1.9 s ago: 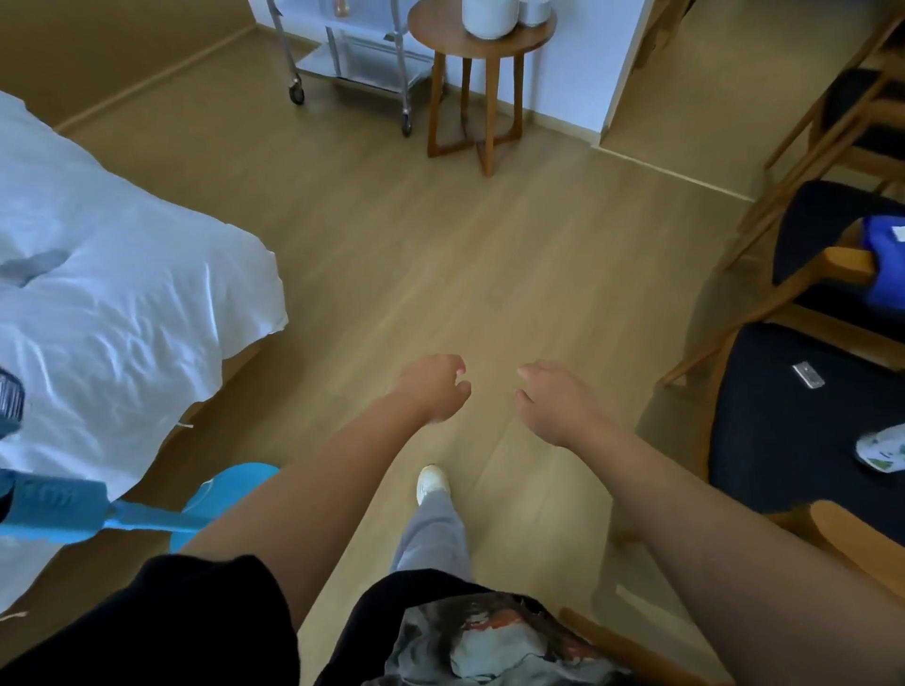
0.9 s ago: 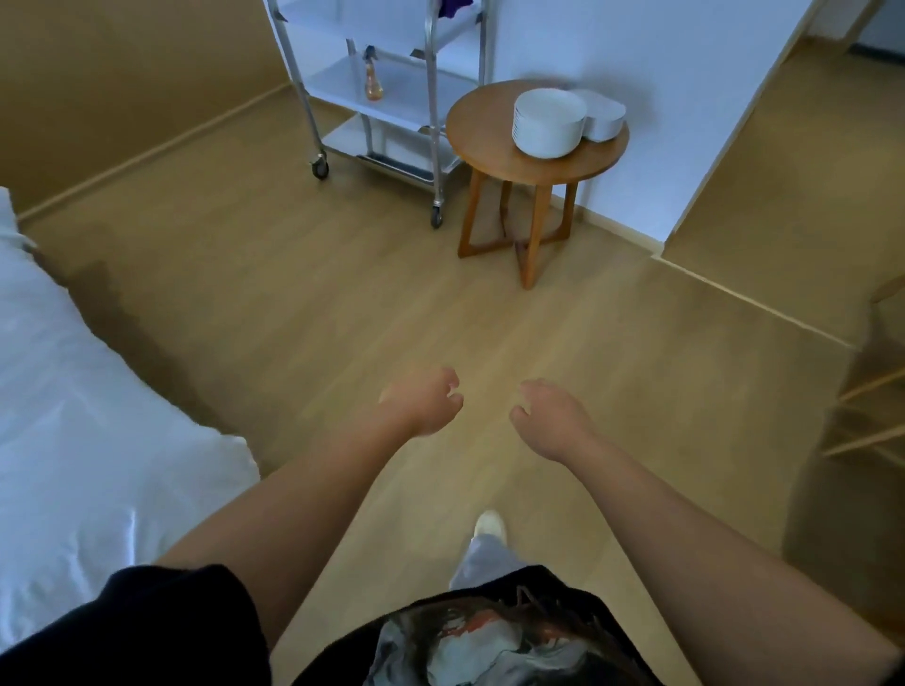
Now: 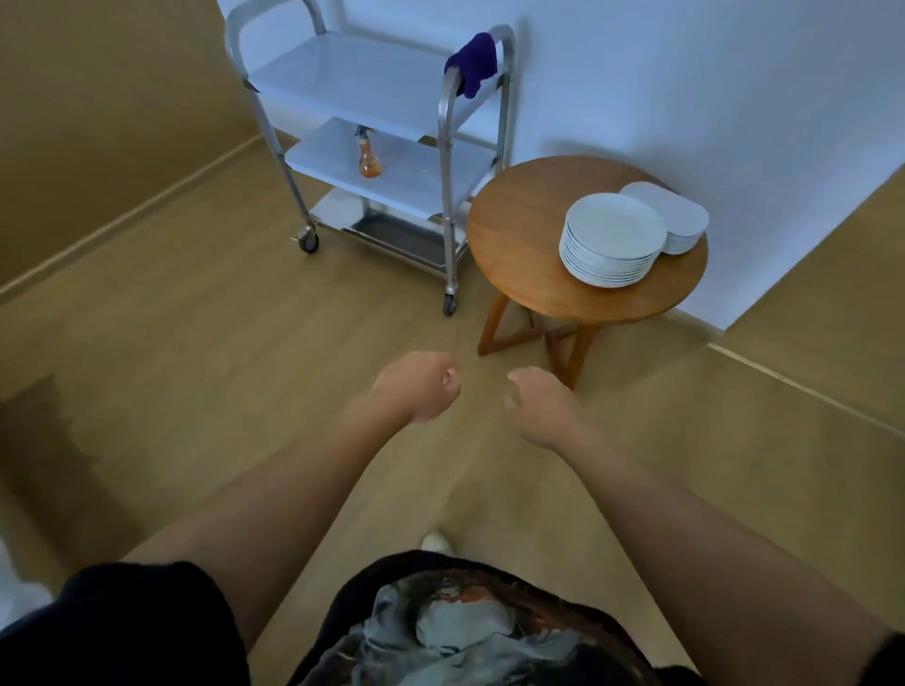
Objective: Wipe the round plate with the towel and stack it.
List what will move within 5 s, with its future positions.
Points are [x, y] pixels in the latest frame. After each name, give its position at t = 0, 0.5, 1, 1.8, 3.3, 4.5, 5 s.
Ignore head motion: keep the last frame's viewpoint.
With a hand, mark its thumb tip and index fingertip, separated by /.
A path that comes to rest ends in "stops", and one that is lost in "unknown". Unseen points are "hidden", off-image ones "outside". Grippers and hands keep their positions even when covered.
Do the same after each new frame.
purple towel: [474, 62] [474, 62] [474, 62] [476, 70] [594, 124] [661, 223] [667, 226]
left hand: [451, 375]/[450, 376] [443, 246]/[444, 252] [457, 129]/[460, 137] [460, 45]/[466, 49] [611, 61]/[616, 71] [575, 216]/[563, 226] [592, 195]/[585, 204]
right hand: [508, 392]/[512, 378] [489, 255]/[493, 258] [497, 154]/[500, 164] [449, 60]/[473, 47] [598, 57]/[608, 81] [661, 192]/[677, 184] [658, 206]/[682, 193]

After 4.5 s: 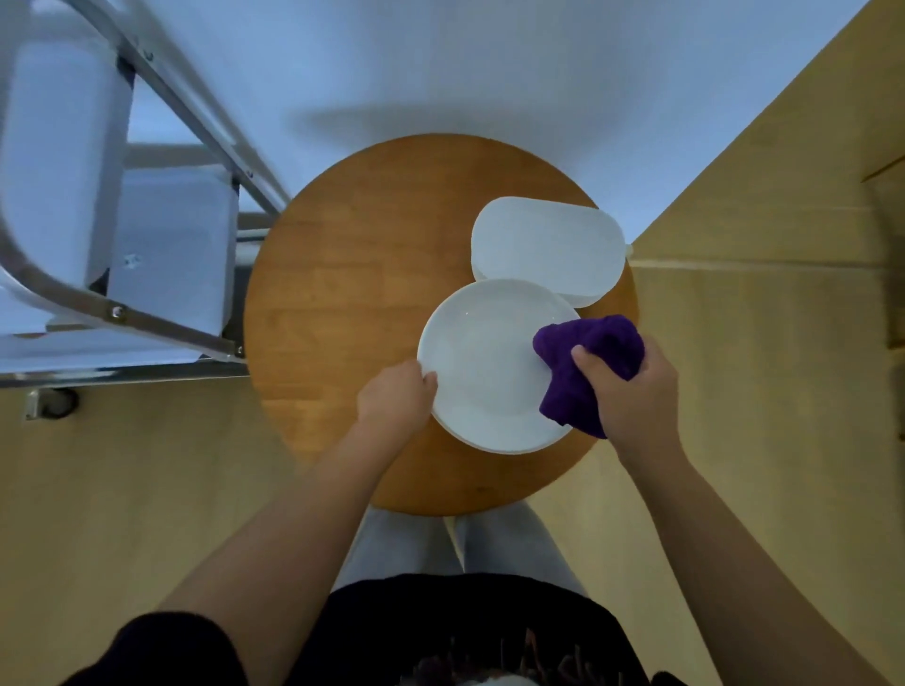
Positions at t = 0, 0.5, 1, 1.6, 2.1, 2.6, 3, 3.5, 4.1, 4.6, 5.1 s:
purple towel: [583, 365] [580, 344] [526, 361] [408, 339] [454, 378] [312, 330] [242, 187] [120, 372] hidden hidden hidden
round white plate: [502, 365] [500, 361] [503, 364] [464, 333] [427, 324] [432, 311] [355, 315] [313, 256] [280, 167] [242, 207] [78, 190]
left hand: [427, 362]/[416, 382] [439, 336]/[433, 346] [423, 327]/[447, 330] [358, 292]/[411, 294] [324, 253]/[384, 278] [268, 223]/[345, 252] [172, 180]/[273, 223] [117, 167]/[241, 216] [95, 148]/[228, 164] [61, 21]/[90, 177] outside
right hand: [571, 345]/[598, 330] [573, 357]/[606, 324] [497, 340]/[576, 328] [388, 351]/[399, 292] [472, 418]/[459, 417] [319, 385]/[322, 300] [339, 266]/[303, 185] [227, 445]/[219, 289] [340, 174]/[316, 113] [100, 177]/outside [136, 252]/outside

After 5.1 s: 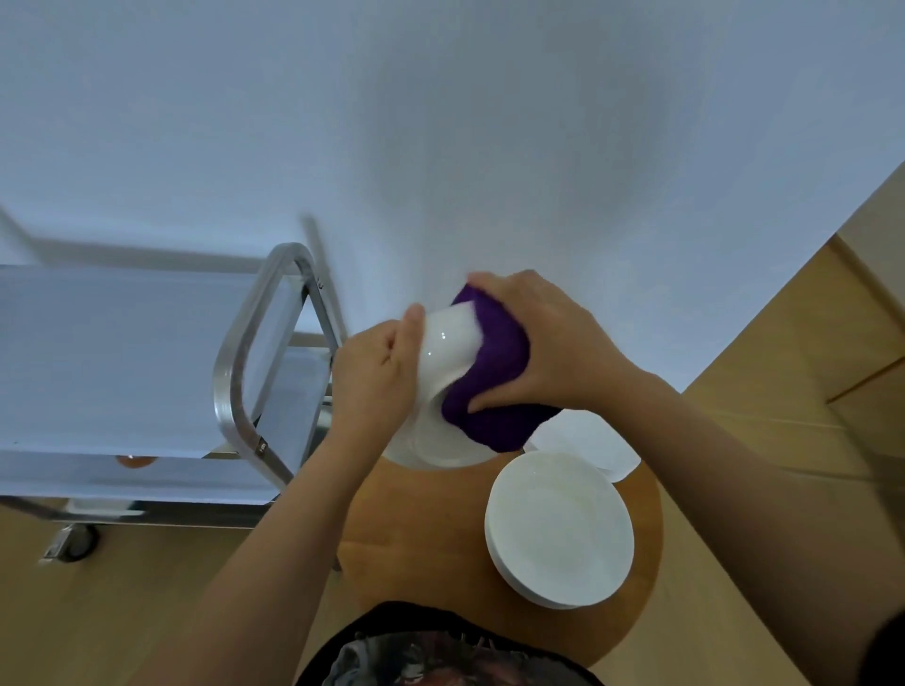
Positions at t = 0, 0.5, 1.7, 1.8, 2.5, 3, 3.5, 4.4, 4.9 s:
purple towel: [498, 371] [552, 322] [565, 313] [541, 285] [542, 416] [569, 469] [531, 410] [457, 450] [469, 445]
round white plate: [455, 382] [473, 324] [493, 323] [482, 311] [450, 349] [504, 416] [427, 431] [414, 424] [415, 429]
left hand: [409, 299]/[395, 363] [354, 303]/[395, 313] [435, 295]/[439, 318] [439, 289]/[440, 311] [410, 316]/[411, 345] [550, 474]/[505, 448] [356, 407]/[374, 417] [369, 403]/[378, 409] [370, 414]/[367, 427]
right hand: [461, 406]/[458, 279] [528, 306]/[576, 251] [561, 283]/[583, 273] [520, 265]/[569, 237] [535, 421]/[550, 390] [562, 420]/[550, 414] [510, 400]/[535, 385] [457, 432]/[455, 438] [471, 430]/[471, 431]

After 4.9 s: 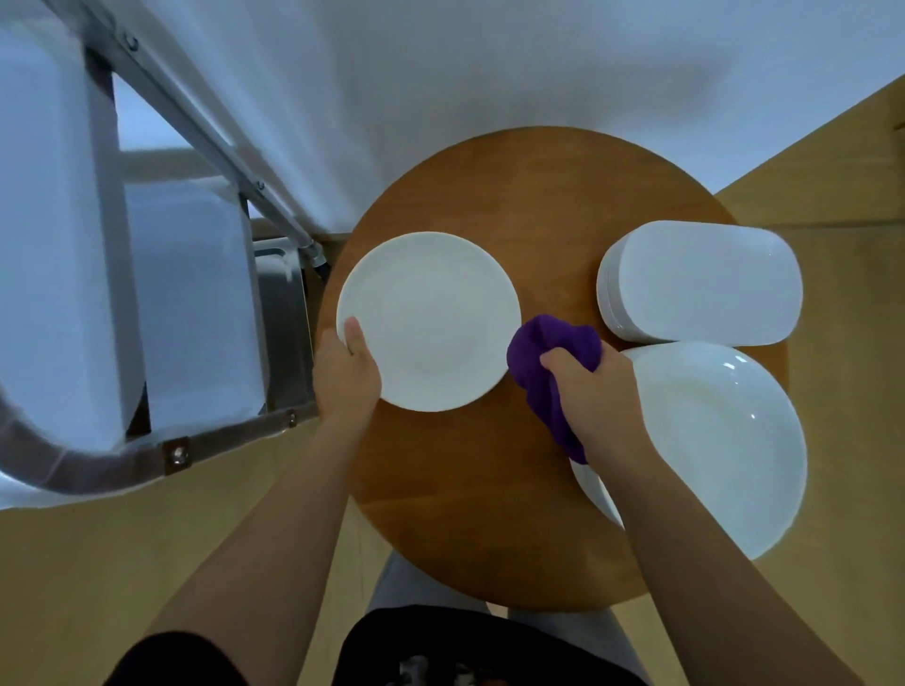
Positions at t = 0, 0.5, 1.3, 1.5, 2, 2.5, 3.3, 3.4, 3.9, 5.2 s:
purple towel: [552, 371] [705, 397] [897, 447] [891, 447] [763, 438] [705, 373] [760, 484] [717, 468] [750, 321] [886, 379]
round white plate: [428, 321] [493, 352] stops
round white plate: [700, 450] [700, 450] [701, 454] [704, 453] [733, 453] [750, 433] [733, 406] [742, 409] [788, 447] [834, 467]
left hand: [348, 317]/[347, 328] [518, 423]/[487, 427] [597, 438]/[603, 472] [624, 431]/[610, 442] [644, 439]/[654, 421] [644, 421]/[650, 391] [617, 388]/[645, 381] [622, 386]/[658, 387] [651, 404]/[715, 420] [702, 423]/[748, 416]
right hand: [546, 340]/[552, 348] [703, 373]/[723, 352] [902, 422]/outside [900, 422]/outside [719, 458]/[778, 409] [675, 421]/[647, 344] [779, 548]/[700, 451] [729, 544]/[674, 461] [713, 389]/[709, 294] [843, 423]/[844, 343]

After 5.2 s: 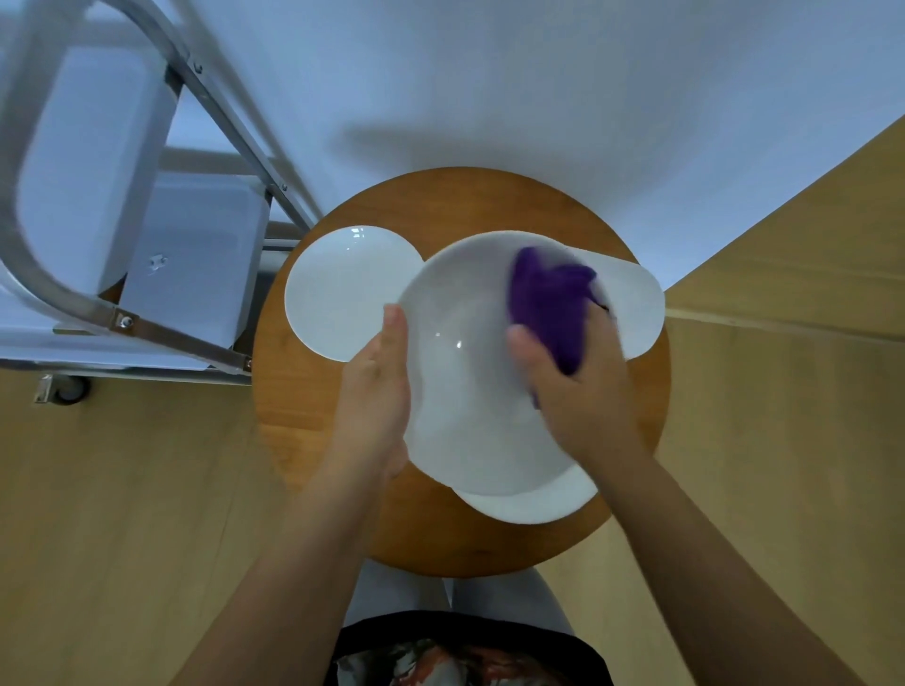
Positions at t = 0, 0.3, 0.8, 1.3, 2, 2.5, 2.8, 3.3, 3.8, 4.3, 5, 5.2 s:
purple towel: [552, 308] [472, 453] [635, 353] [611, 349] [547, 306] [598, 311] [594, 295] [518, 355] [403, 303] [469, 331] [440, 316] [445, 320]
round white plate: [498, 362] [461, 333] [495, 342] [443, 349] [466, 340] [477, 277] [483, 328] [447, 300] [385, 296] [345, 246] [354, 288] [353, 289]
left hand: [383, 292]/[432, 306] [339, 275]/[372, 302] [349, 270]/[407, 290] [323, 284]/[365, 327] [341, 265]/[386, 319] [337, 251]/[414, 262] [414, 279]/[421, 268] [435, 308]/[423, 279] [365, 281]/[357, 263] [359, 289]/[344, 273] [383, 357]/[394, 318] [380, 363]/[388, 323]
right hand: [504, 328]/[539, 285] [454, 518]/[465, 442] [551, 396]/[597, 325] [547, 376]/[583, 324] [494, 352]/[541, 237] [554, 307]/[571, 275] [552, 298]/[570, 262] [501, 331]/[544, 304] [373, 322]/[385, 259] [473, 305]/[467, 311] [448, 298]/[437, 307] [457, 301]/[446, 311]

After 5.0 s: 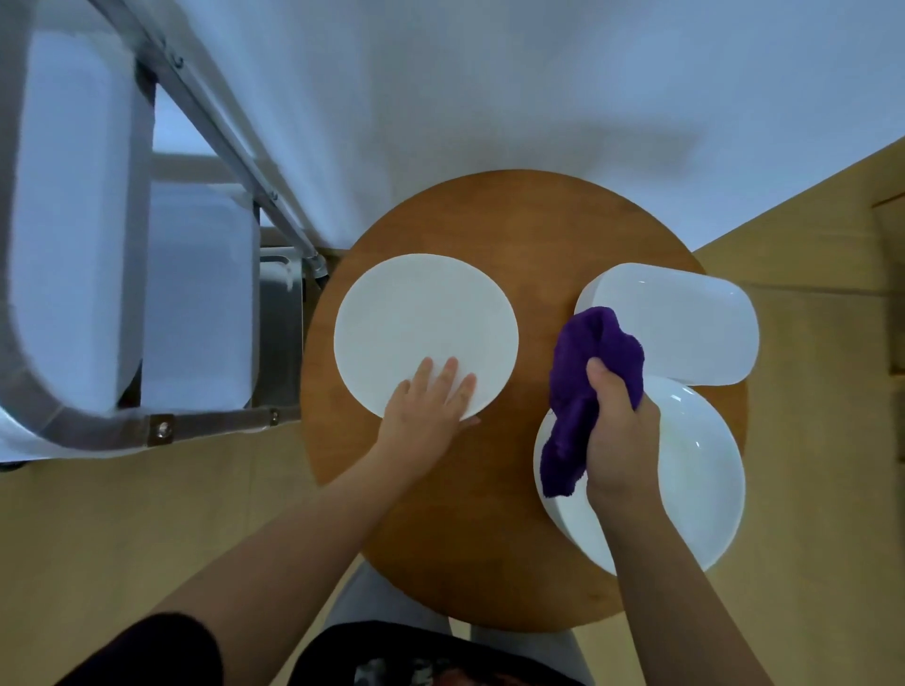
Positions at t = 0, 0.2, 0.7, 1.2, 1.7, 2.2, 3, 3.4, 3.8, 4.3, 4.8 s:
purple towel: [585, 388] [587, 389] [735, 452] [794, 495] [715, 496] [701, 412] [703, 535] [696, 521] [672, 448] [706, 534] [696, 610]
round white plate: [656, 474] [656, 474] [656, 474] [663, 485] [687, 500] [730, 505] [728, 476] [731, 473] [743, 513] [760, 502] [744, 491]
left hand: [468, 410]/[468, 362] [461, 415]/[458, 365] [591, 448]/[545, 439] [573, 432]/[568, 450] [599, 461]/[608, 449] [639, 484]/[632, 452] [636, 420]/[638, 404] [626, 432]/[619, 416] [638, 461]/[627, 427] [670, 503]/[627, 443] [617, 409]/[624, 415]
right hand: [588, 363]/[583, 379] [595, 364]/[591, 380] [742, 424]/[734, 422] [781, 476]/[792, 467] [683, 503]/[751, 473] [658, 427]/[721, 366] [691, 542]/[681, 518] [697, 600]/[625, 518] [654, 517]/[620, 436] [671, 576]/[649, 488] [680, 628]/[682, 575]

